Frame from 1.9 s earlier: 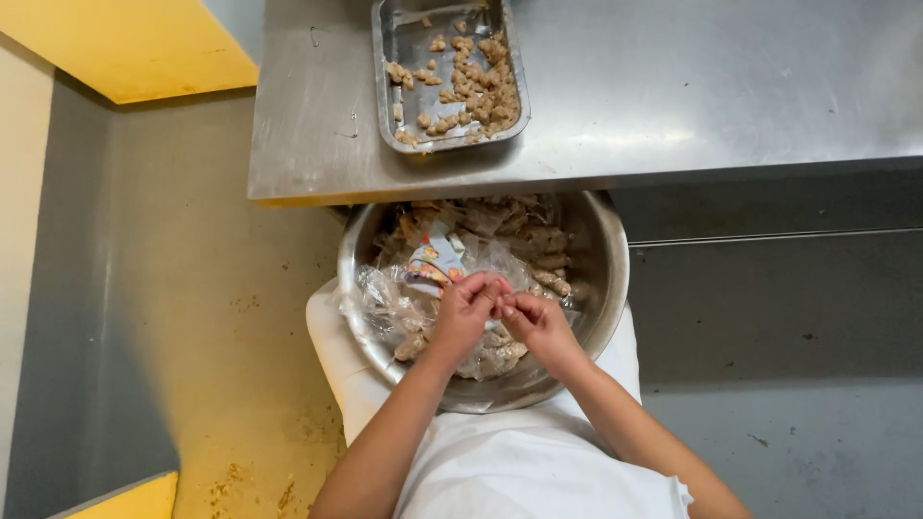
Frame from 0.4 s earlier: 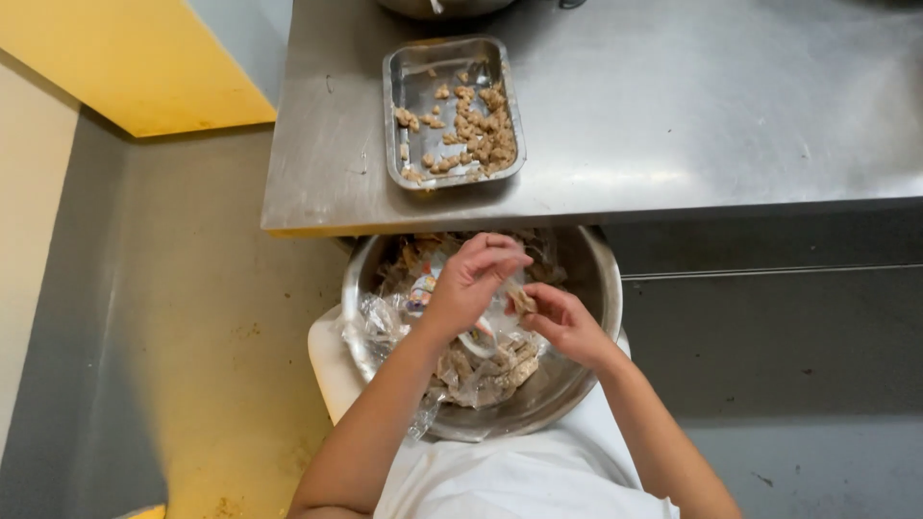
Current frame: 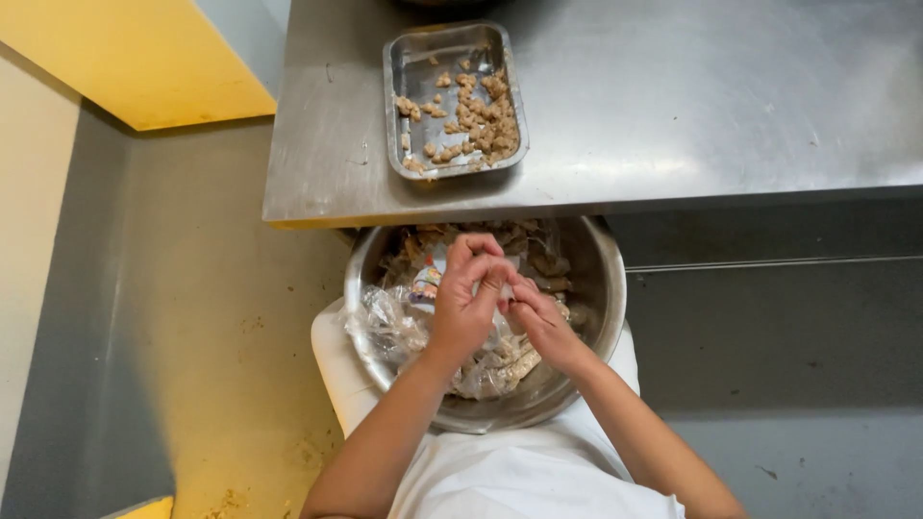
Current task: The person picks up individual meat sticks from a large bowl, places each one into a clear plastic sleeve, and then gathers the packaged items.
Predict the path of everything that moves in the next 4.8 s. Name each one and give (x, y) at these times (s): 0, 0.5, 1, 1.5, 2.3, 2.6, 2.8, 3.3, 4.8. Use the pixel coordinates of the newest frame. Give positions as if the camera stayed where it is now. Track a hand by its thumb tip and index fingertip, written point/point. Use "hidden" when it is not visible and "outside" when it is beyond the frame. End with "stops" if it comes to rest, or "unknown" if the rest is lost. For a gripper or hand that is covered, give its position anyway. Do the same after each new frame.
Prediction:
meat stick in clear sleeve: (508, 300) (521, 324) (512, 296) (514, 304) (512, 273) (498, 326) (498, 315) (507, 328) (498, 331)
left hand: (506, 264)/(519, 283) (373, 175)/(357, 157) (429, 232)/(431, 232) (482, 253)/(484, 244) (521, 288)/(535, 305) (505, 284)/(511, 286) (491, 286)/(493, 272) (502, 320)/(498, 319) (497, 297)/(505, 309)
right hand: (513, 303)/(502, 310) (510, 314)/(506, 323) (530, 273)/(523, 272) (535, 272)/(529, 274) (539, 259)/(532, 264) (509, 308)/(509, 297) (515, 304)/(513, 294) (514, 317)/(510, 306) (496, 323)/(489, 325)

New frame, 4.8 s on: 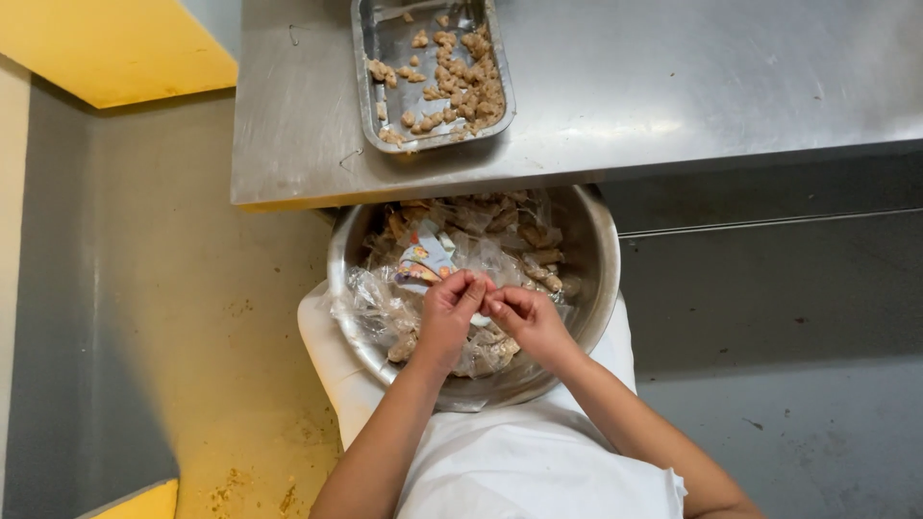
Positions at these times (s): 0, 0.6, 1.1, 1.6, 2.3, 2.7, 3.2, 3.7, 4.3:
meat stick in clear sleeve: hidden hidden (544, 271) (515, 270) (525, 303) (519, 270) (522, 265) (525, 284) (498, 254)
left hand: (485, 275)/(494, 287) (498, 180)/(496, 167) (530, 266)/(542, 249) (515, 232)/(533, 240) (372, 186)/(357, 166) (373, 214)/(391, 206) (510, 269)/(505, 279) (347, 159)/(354, 154) (519, 288)/(529, 302)
right hand: (485, 302)/(478, 304) (546, 262)/(556, 244) (538, 241)/(536, 218) (522, 266)/(512, 275) (509, 289)/(513, 301) (539, 244)/(532, 246) (527, 244)/(521, 250) (513, 261)/(509, 263) (529, 235)/(525, 238)

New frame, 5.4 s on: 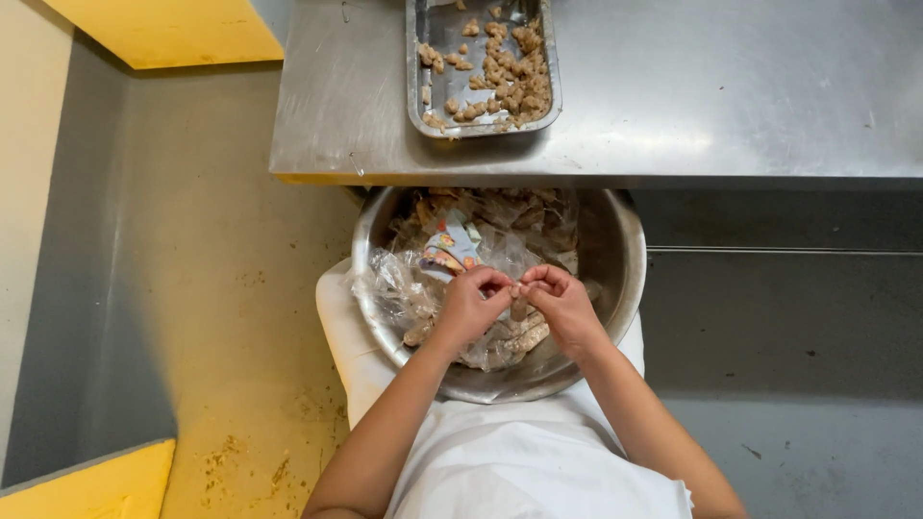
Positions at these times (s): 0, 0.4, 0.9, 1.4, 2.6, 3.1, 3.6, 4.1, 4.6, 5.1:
patterned light blue cloth: (450, 249) (450, 249) (494, 261) (499, 282) (450, 253) stops
meat stick in clear sleeve: hidden hidden hidden hidden (539, 246) (538, 292) (523, 283) (539, 297) (518, 282) (532, 294)
left hand: (512, 295)/(512, 287) (508, 295)/(505, 293) (490, 260)/(490, 256) (480, 254)/(492, 272) (545, 229)/(534, 205) (550, 267)/(552, 226) (525, 237)/(532, 262) (360, 179)/(364, 155) (509, 258)/(526, 254) (523, 265)/(539, 268)
right hand: (516, 290)/(522, 275) (525, 296)/(517, 290) (533, 275)/(521, 280) (501, 316)/(496, 321) (545, 226)/(534, 224) (540, 249)/(534, 253) (525, 281)/(504, 274) (536, 273)/(527, 279) (538, 253)/(533, 248) (549, 255)/(544, 267)

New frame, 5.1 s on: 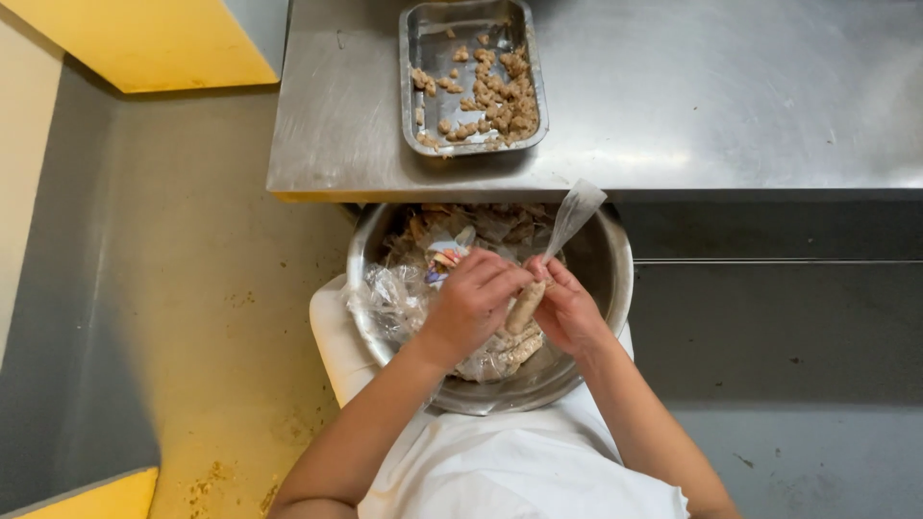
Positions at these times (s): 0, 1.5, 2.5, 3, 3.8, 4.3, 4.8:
patterned light blue cloth: (446, 259) (446, 259) (446, 259) (446, 259) (446, 259) (446, 259) (480, 276)
meat stick in clear sleeve: (526, 306) (520, 299) (593, 298) (506, 287) (515, 324) (514, 323) (526, 318)
left hand: (518, 277)/(533, 280) (467, 245)/(470, 216) (442, 188)/(432, 141) (504, 287)/(500, 286) (506, 321)/(503, 314) (503, 317)/(505, 312) (464, 256)/(462, 251)
right hand: (541, 269)/(536, 281) (522, 286)/(512, 299) (594, 276)/(588, 289) (519, 265)/(513, 269) (516, 310)/(513, 300) (519, 317)/(510, 307) (528, 290)/(514, 297)

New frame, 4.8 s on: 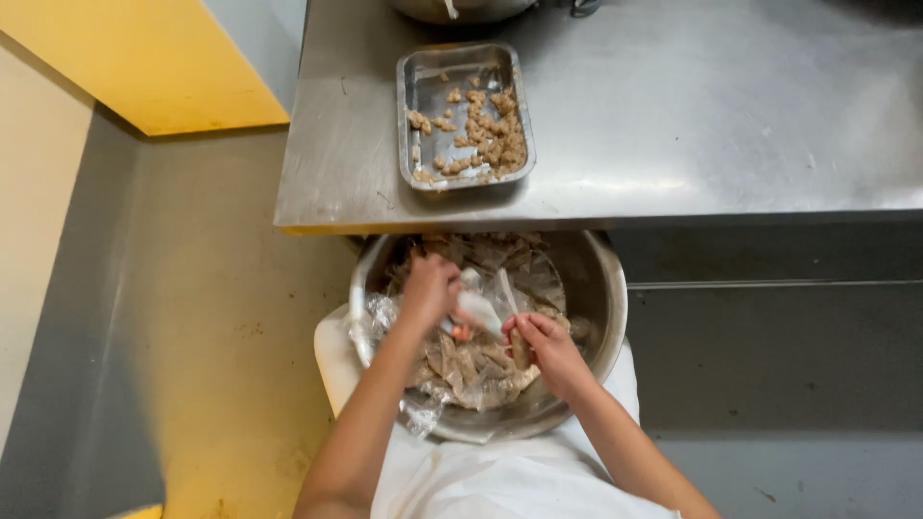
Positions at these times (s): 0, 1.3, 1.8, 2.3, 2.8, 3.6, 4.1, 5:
meat stick in clear sleeve: (519, 346) (476, 28) hidden hidden hidden hidden hidden hidden
meat stick in clear sleeve: hidden hidden (543, 303) (533, 328) (517, 320) (492, 339) (523, 317) (516, 313)
left hand: (458, 288)/(455, 283) (480, 113)/(456, 46) (540, 321)/(538, 314) (538, 301)/(546, 301) (522, 301)/(520, 327) (390, 214)/(387, 216) (416, 238)/(407, 223) (418, 214)/(420, 213)
right hand: (519, 319)/(507, 326) (536, 330)/(536, 307) (538, 320)/(545, 309) (528, 343)/(521, 337) (519, 330)/(494, 318) (496, 337)/(486, 351) (530, 307)/(530, 311) (524, 300)/(524, 297)

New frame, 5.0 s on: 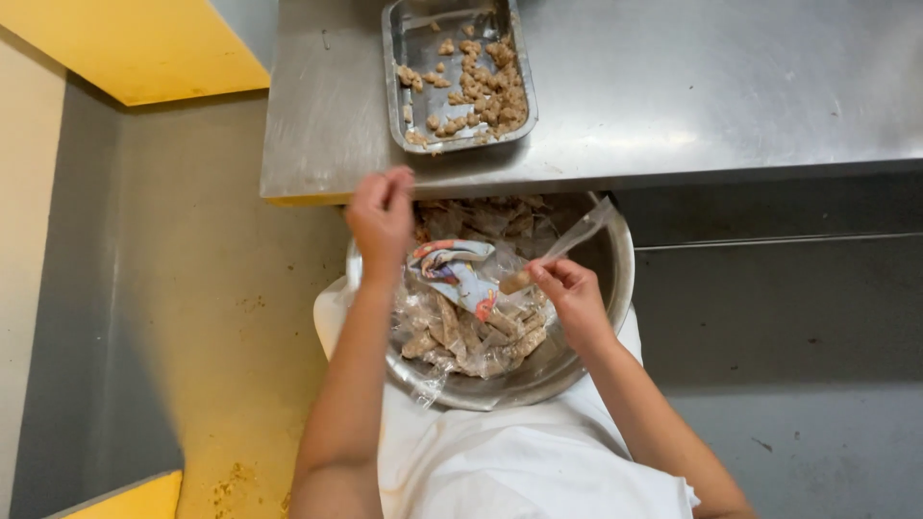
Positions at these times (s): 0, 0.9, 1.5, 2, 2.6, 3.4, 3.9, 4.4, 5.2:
meat stick in clear sleeve: (518, 281) (519, 295) (515, 325) (519, 313) (508, 312) outside hidden hidden hidden
left hand: (411, 177)/(413, 175) (519, 276)/(520, 269) (503, 313)/(502, 309) (512, 306)/(512, 302) (502, 274)/(516, 284) (496, 44)/outside (514, 236)/(524, 248) (498, 244)/(506, 261) (403, 201)/(387, 184)
right hand: (526, 267)/(526, 264) (514, 289)/(514, 285) (516, 314)/(516, 298) (519, 314)/(509, 307) (506, 301)/(501, 304) (537, 283)/(548, 286) (515, 285)/(511, 289) (516, 295)/(504, 304) (528, 285)/(525, 282)

